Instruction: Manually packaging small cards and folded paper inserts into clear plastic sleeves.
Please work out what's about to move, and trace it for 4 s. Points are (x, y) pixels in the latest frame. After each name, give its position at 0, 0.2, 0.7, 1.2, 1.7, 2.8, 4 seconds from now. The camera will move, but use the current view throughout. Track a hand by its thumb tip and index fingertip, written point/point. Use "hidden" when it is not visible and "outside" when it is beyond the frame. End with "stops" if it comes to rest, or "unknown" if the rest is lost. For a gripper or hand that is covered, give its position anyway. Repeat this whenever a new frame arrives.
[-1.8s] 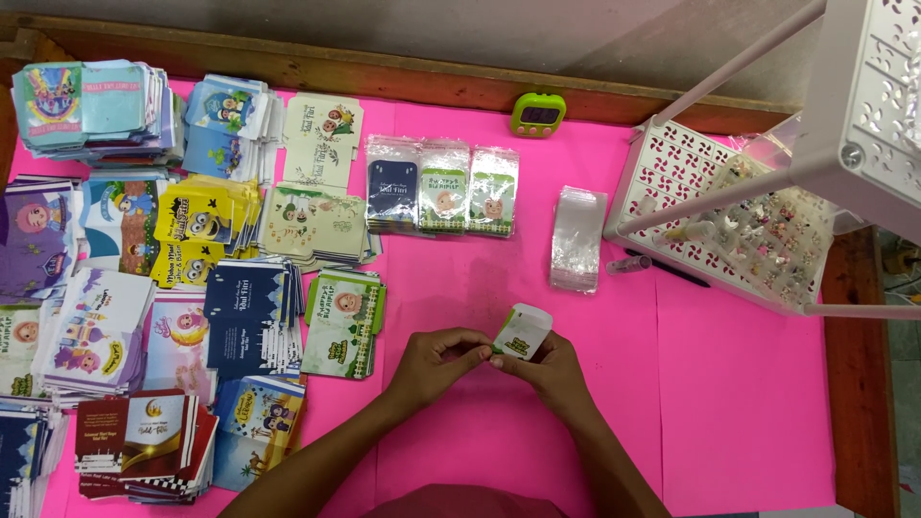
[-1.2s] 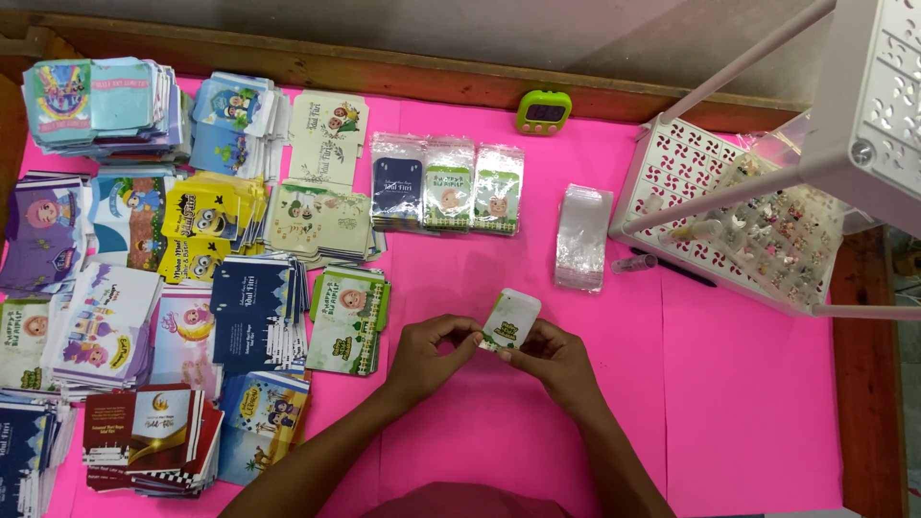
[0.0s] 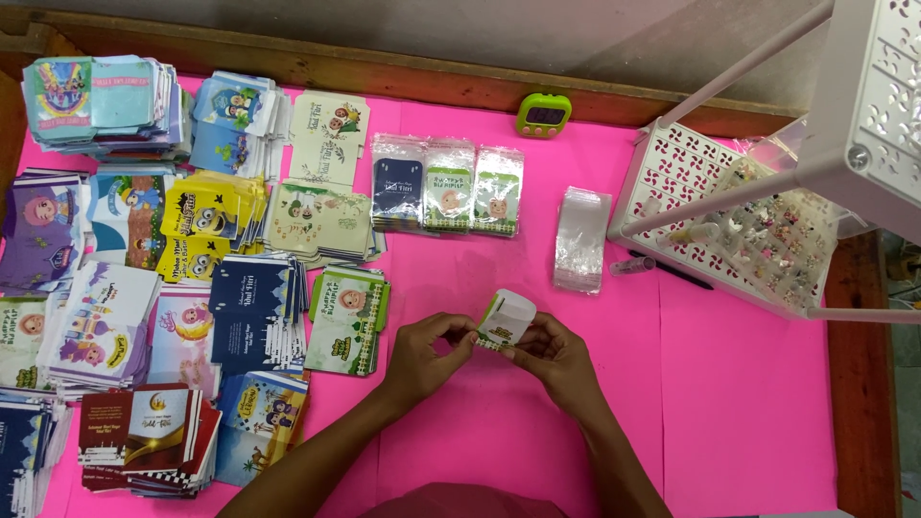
right hand: (501, 354)/(510, 321) (502, 357)/(512, 323) (502, 356)/(511, 323) (503, 354)/(511, 327) (504, 356)/(510, 320) (510, 330)/(513, 335) (534, 318)/(510, 323)

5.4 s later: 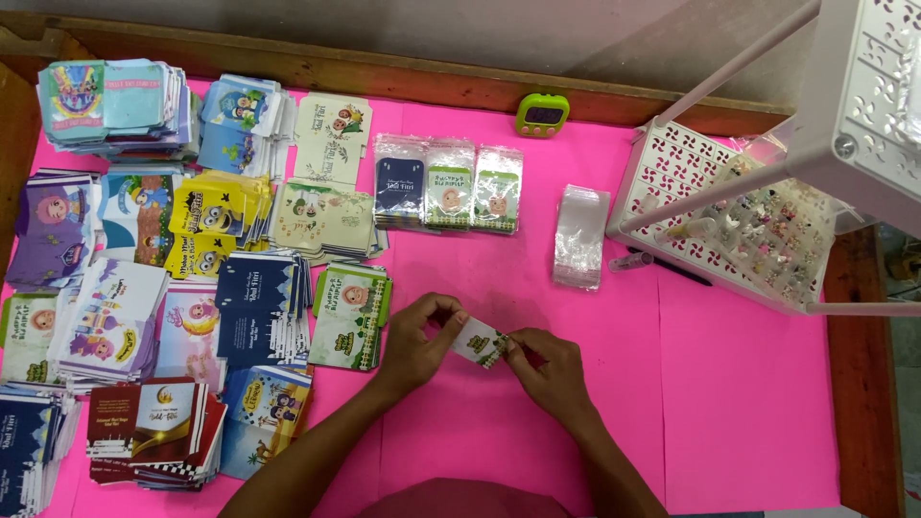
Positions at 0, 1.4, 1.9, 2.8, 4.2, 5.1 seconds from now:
green and white cartoon paper envelope: (479, 342) (492, 371) (495, 376) (496, 379) (501, 382) (499, 370)
left hand: (460, 315)/(463, 319) (490, 345)/(493, 339) (490, 346)/(494, 344) (492, 345)/(496, 342) (496, 347)/(500, 341) (491, 337)/(496, 331)

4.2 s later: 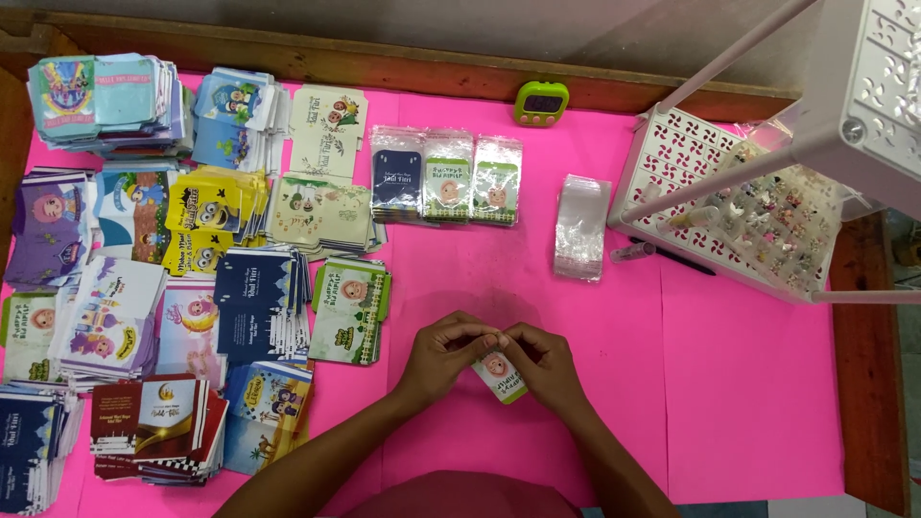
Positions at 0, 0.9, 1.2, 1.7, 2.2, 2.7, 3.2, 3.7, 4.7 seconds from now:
green and white cartoon paper envelope: (499, 374) (497, 363) (497, 360) (499, 359) (508, 352) (511, 358) (501, 365) stops
left hand: (494, 340)/(499, 333) (489, 329)/(494, 323) (487, 328)/(492, 328) (483, 323)/(494, 332) (492, 334)/(495, 332) (494, 338)/(493, 335) (495, 336)/(493, 329) (485, 327)/(489, 328) (483, 326)/(487, 328)
right hand: (502, 337)/(491, 354) (503, 335)/(491, 340) (502, 338)/(491, 339) (501, 335)/(496, 341) (511, 328)/(505, 334) (509, 328)/(504, 327) (495, 339)/(491, 334) (495, 337)/(490, 338) (512, 337)/(508, 329)

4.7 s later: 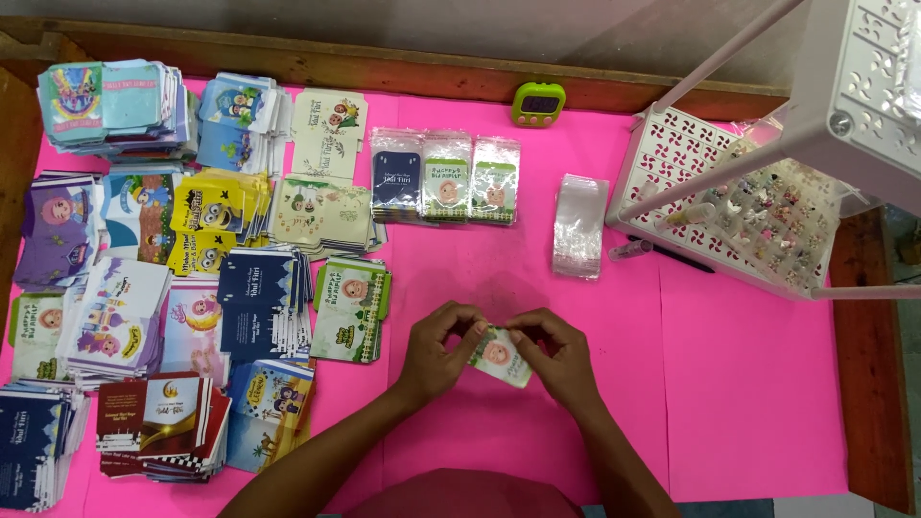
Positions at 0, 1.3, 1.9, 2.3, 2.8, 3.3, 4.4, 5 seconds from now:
green and white cartoon paper envelope: (502, 357) (506, 355) (510, 363) (510, 365) (507, 357) (478, 331) (514, 349) (514, 330)
left hand: (483, 323)/(486, 325) (493, 329)/(500, 325) (499, 339)/(508, 332) (499, 341)/(509, 334) (492, 332)/(495, 324) (453, 303)/(458, 306) (474, 344)/(472, 344) (480, 325)/(482, 328)
right hand: (512, 334)/(508, 326) (501, 331)/(503, 331) (502, 338)/(505, 341) (502, 337)/(505, 344) (505, 333)/(502, 337) (538, 328)/(537, 324) (513, 328)/(510, 335) (545, 308)/(530, 308)

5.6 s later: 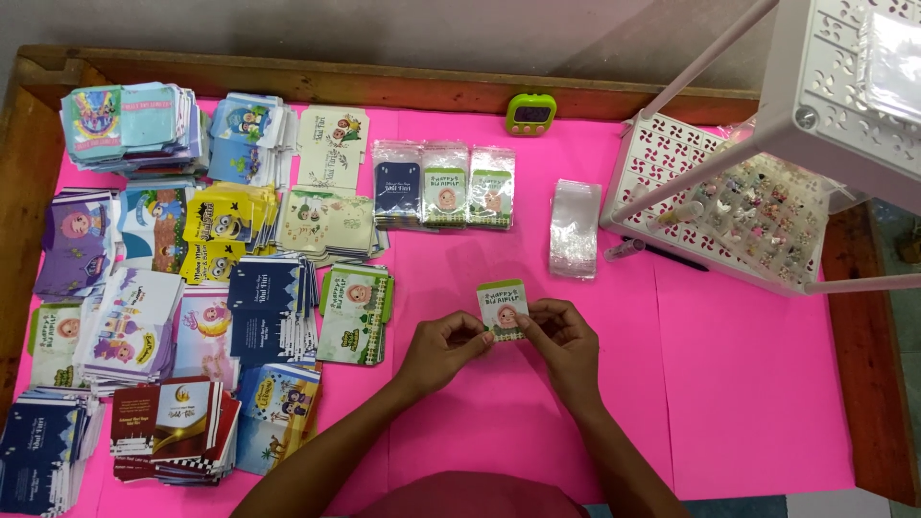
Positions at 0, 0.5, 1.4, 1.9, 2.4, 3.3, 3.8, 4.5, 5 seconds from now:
green and white cartoon paper envelope: (504, 311) (502, 316) (481, 308) (499, 330) (496, 320) (497, 319) (498, 328) (489, 334) (490, 338)
clear plastic sleeve: hidden hidden hidden (573, 232) (473, 292) (437, 291) (437, 292) (449, 303) (454, 301)
left hand: (490, 337)/(487, 338) (484, 331)/(469, 306) (456, 309)/(457, 301) (501, 364)/(500, 331) (481, 329)/(461, 283) (446, 304)/(449, 276) (445, 301)/(447, 275) (457, 311)/(463, 284) (469, 319)/(474, 289)
right hand: (518, 320)/(528, 308) (519, 321)/(521, 306) (561, 301)/(557, 286) (542, 294)/(563, 257) (490, 346)/(491, 309) (485, 337)/(508, 308) (485, 344)/(509, 295) (494, 337)/(492, 327) (490, 340)/(491, 318)

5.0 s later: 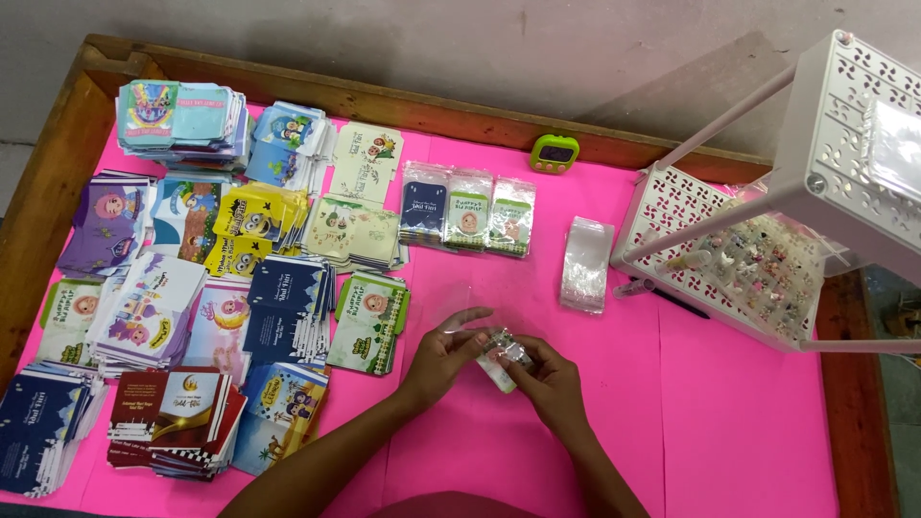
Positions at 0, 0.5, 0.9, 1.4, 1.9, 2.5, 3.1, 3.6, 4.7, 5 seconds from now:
green and white cartoon paper envelope: (502, 361) (491, 338) (507, 329) (506, 330) (504, 332) (503, 329) (506, 329) (499, 334) (512, 330) (512, 336)
clear plastic sleeve: (471, 321) (481, 331) (512, 334) (514, 337) (511, 338) (509, 337) (510, 336) (506, 341) (515, 319) (515, 326)
left hand: (485, 339)/(491, 311) (483, 336)/(483, 307) (477, 335)/(477, 325) (484, 341)/(483, 338) (482, 340)/(480, 338) (482, 342)/(486, 334) (486, 347)/(489, 342) (474, 334)/(477, 310) (487, 344)/(486, 341) (485, 343)/(486, 338)
right hand: (503, 363)/(505, 341) (511, 358)/(511, 351) (525, 352)/(528, 343) (523, 358)/(528, 337) (525, 356)/(525, 349) (523, 358)/(527, 351) (523, 359)/(529, 341) (516, 363)/(522, 349) (523, 354)/(523, 352) (525, 352)/(524, 351)

